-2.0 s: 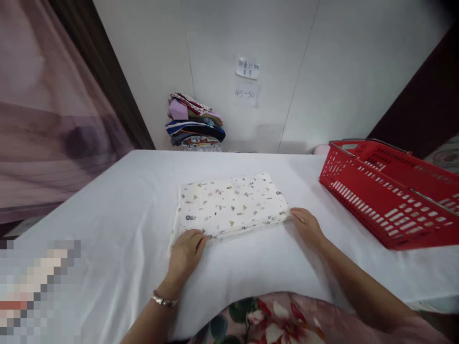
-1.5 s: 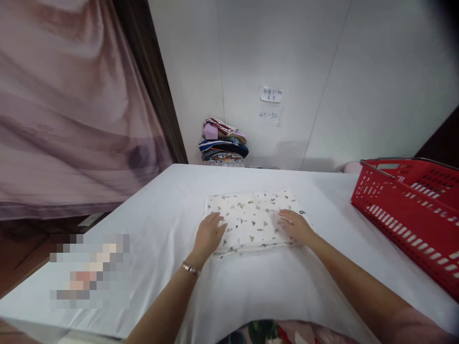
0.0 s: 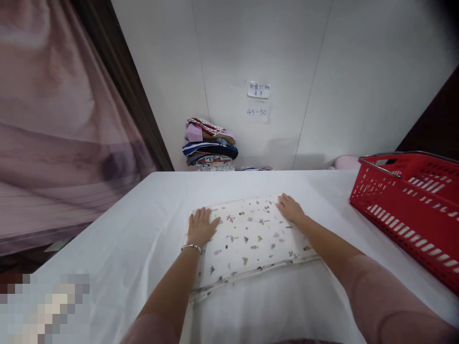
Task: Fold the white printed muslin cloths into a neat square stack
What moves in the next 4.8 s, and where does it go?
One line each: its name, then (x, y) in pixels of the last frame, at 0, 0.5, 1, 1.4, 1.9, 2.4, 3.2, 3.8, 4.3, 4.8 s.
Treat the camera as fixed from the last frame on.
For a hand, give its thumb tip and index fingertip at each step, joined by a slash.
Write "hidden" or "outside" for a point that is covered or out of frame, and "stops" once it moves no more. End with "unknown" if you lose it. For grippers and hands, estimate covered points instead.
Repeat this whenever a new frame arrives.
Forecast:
white printed muslin cloth: (247, 239) (249, 238) (255, 224) (255, 232) (253, 232) (254, 231) (253, 230) (253, 231) (252, 230) (256, 234)
left hand: (217, 219)/(209, 210) (200, 222)/(191, 225) (208, 215)/(196, 215) (197, 245)/(185, 235) (247, 263)/(248, 258) (248, 260)/(251, 260) (248, 265)/(251, 261) (249, 262)/(251, 261) (248, 263)/(251, 260) (234, 265)/(235, 258)
right hand: (278, 205)/(278, 199) (291, 216)/(293, 212) (302, 218)/(305, 216) (311, 251)/(313, 235) (273, 259)/(267, 260) (266, 257)/(263, 262) (265, 261)/(262, 262) stops

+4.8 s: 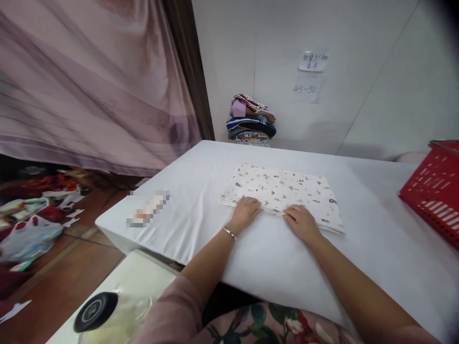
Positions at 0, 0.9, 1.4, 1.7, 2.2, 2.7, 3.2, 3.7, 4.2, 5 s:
left hand: (260, 209)/(262, 206) (236, 202)/(239, 203) (234, 204)/(238, 203) (234, 201)/(236, 201) (234, 207)/(236, 203) (232, 202)/(233, 201) (228, 201)/(231, 201) (225, 197)/(228, 200) (220, 198)/(225, 198) (218, 199)/(225, 195)

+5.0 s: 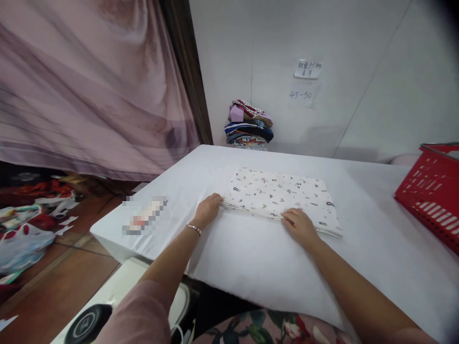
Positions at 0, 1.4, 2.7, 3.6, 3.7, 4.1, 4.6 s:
white printed muslin cloth: (280, 196) (273, 191) (272, 191) (273, 195) stops
left hand: (216, 204)/(224, 200) (239, 207)/(240, 197) (251, 213)/(254, 204) (252, 211)/(265, 209) (252, 213)/(265, 211) (270, 216)/(279, 213) (283, 223)/(288, 225)
right hand: (284, 218)/(280, 217) (338, 225)/(333, 222) (338, 234)/(326, 226) (344, 230)/(331, 225) (346, 235)/(334, 230) (341, 243)/(324, 231) (337, 240)/(324, 232)

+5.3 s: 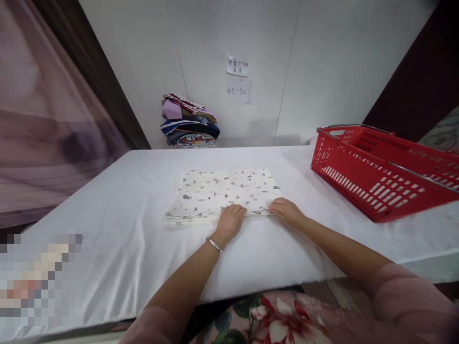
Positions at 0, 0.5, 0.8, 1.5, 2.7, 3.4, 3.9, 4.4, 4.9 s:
white printed muslin cloth: (226, 192) (226, 192) (225, 193) (225, 192) (237, 197) (242, 205) (239, 209) (240, 195) (238, 176)
left hand: (241, 215)/(246, 213) (240, 216)/(246, 213) (240, 215)/(246, 213) (240, 215)/(246, 212) (231, 221)/(235, 217) (206, 261)/(212, 248) (190, 191)/(186, 188) (195, 185)/(193, 187) (195, 184)/(192, 182)
right hand: (271, 209)/(268, 213) (270, 212)/(268, 214) (272, 210)/(271, 213) (280, 213)/(269, 209) (260, 217)/(251, 218) (283, 214)/(273, 212) (275, 185)/(279, 185) (269, 161)/(272, 160) (236, 200)/(231, 194)

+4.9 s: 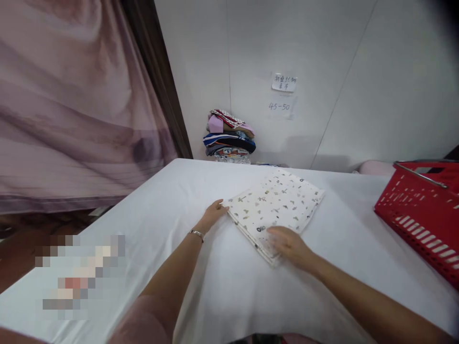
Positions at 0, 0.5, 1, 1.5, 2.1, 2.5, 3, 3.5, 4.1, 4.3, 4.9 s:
white printed muslin cloth: (275, 207) (279, 219) (284, 229) (285, 226) stops
left hand: (228, 206)/(224, 200) (230, 229)/(228, 226) (243, 249)/(245, 238) (294, 279)/(293, 267) (302, 279)/(305, 277) (303, 287)/(308, 280) (302, 281)/(304, 279) (304, 285)/(306, 282) (301, 279)/(302, 276) (302, 284)/(304, 282) (300, 279)/(301, 278)
right hand: (271, 240)/(266, 229) (306, 276)/(287, 265) (305, 272)/(297, 265) (320, 269)/(313, 264) (314, 285)/(314, 284) (313, 284)/(315, 282) (312, 284)/(314, 280) (312, 287)/(313, 279) (311, 287)/(311, 277) (312, 286)/(314, 276) (312, 285)/(312, 280)

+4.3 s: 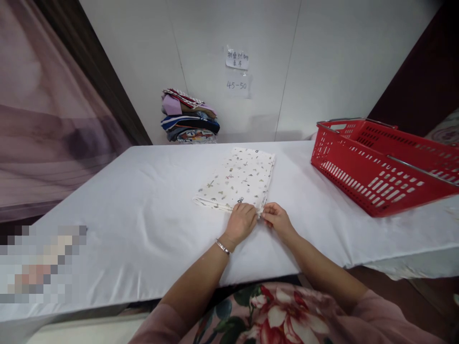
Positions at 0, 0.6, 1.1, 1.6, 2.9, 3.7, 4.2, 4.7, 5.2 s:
left hand: (256, 215)/(258, 215) (256, 214)/(256, 213) (254, 211)/(254, 212) (254, 213)/(256, 213) (206, 205)/(209, 193) (191, 198)/(196, 192) (191, 201)/(196, 195) (251, 223)/(255, 211) (255, 221)/(257, 217)
right hand: (262, 214)/(265, 209) (262, 213)/(263, 211) (255, 215)/(258, 216) (261, 216)/(262, 218) (260, 210)/(262, 204) (256, 213)/(258, 205) (256, 215)/(258, 204) (256, 213)/(259, 204) (265, 206)/(264, 203)

